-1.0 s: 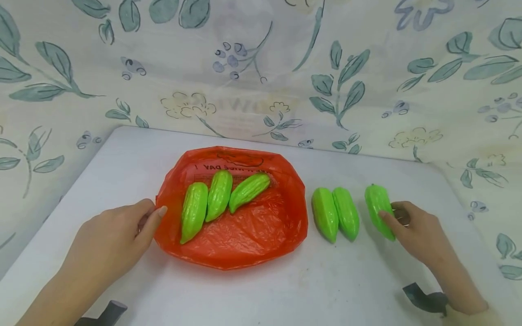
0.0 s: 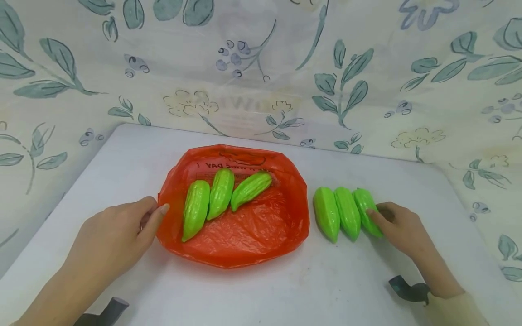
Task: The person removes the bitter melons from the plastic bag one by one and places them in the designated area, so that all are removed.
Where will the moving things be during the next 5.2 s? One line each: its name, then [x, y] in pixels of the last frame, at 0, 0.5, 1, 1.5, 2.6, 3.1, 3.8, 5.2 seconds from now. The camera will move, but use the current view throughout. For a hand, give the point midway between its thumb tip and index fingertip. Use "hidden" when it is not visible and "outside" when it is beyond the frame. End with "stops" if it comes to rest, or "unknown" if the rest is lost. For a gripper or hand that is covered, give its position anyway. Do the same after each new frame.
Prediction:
right hand: [357, 208] [355, 207] [355, 207] [354, 207] [316, 196] [256, 206] [228, 206] [243, 204]

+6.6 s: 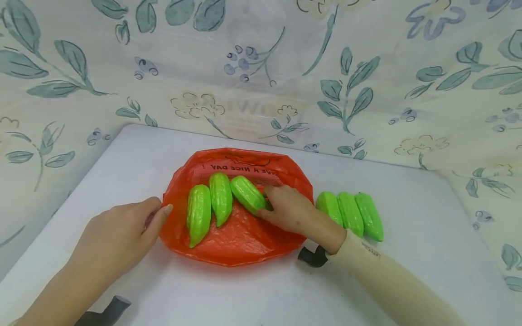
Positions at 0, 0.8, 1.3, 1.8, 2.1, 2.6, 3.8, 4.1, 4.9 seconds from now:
green bitter melon: [249, 195] [252, 197] [257, 200] [270, 199] [280, 197] [313, 201] [327, 254] [325, 257] [324, 262]
right hand: [246, 208] [253, 212] [259, 214] [270, 212] [279, 210] [307, 218] [321, 267] [317, 269] [316, 278]

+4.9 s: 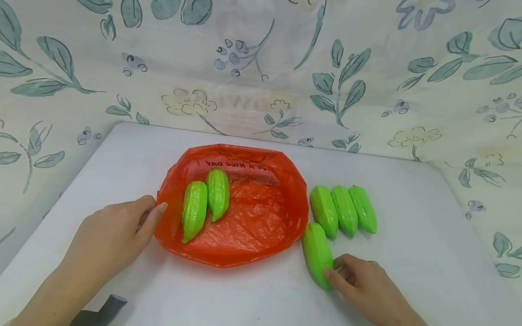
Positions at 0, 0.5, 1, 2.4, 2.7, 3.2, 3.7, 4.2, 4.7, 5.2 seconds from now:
green bitter melon: [218, 194] [218, 194] [218, 194] [217, 192] [219, 186] [227, 190] [228, 194] [229, 204] [232, 216] [244, 208]
right hand: [311, 272] [314, 261] [301, 232] [210, 205] [217, 203] [229, 205] [231, 207] [232, 215] [238, 223] [249, 221]

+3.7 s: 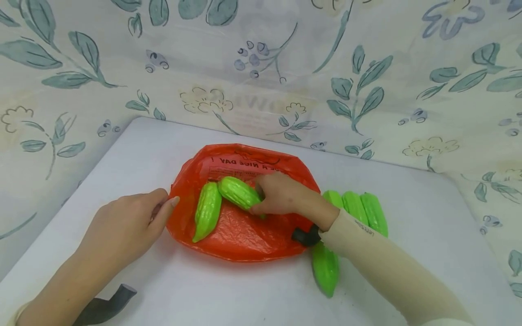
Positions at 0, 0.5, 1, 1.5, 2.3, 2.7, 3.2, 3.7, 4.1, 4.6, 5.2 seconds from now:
green bitter melon: [240, 194] [241, 203] [244, 215] [257, 208] [312, 214] [336, 223] [351, 237] [359, 260] [362, 270] [364, 275] [360, 271]
right hand: [242, 206] [243, 214] [249, 223] [261, 221] [304, 234] [325, 242] [336, 254] [344, 274] [347, 283] stops

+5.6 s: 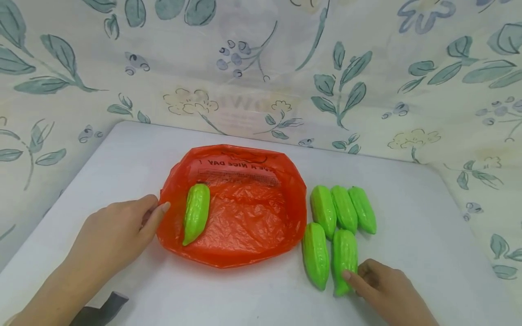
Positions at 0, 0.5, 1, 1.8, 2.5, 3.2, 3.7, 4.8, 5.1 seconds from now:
green bitter melon: [345, 261] [341, 260] [339, 259] [327, 285] stops
right hand: [333, 275] [333, 272] [339, 269] [328, 249] [249, 239] [201, 225] [189, 220] [193, 220] [198, 220]

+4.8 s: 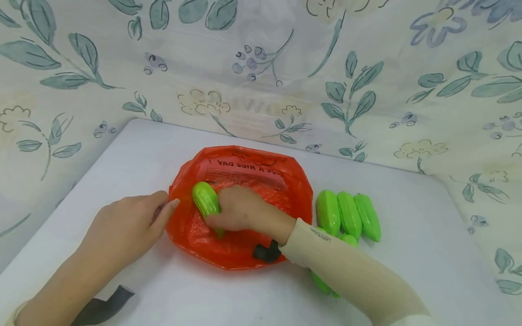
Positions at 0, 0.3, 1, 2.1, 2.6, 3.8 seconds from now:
green bitter melon: [208, 205] [211, 205] [218, 211] [274, 220] [323, 227] [377, 252]
right hand: [201, 218] [206, 218] [214, 222] [267, 228] [311, 236] [365, 257]

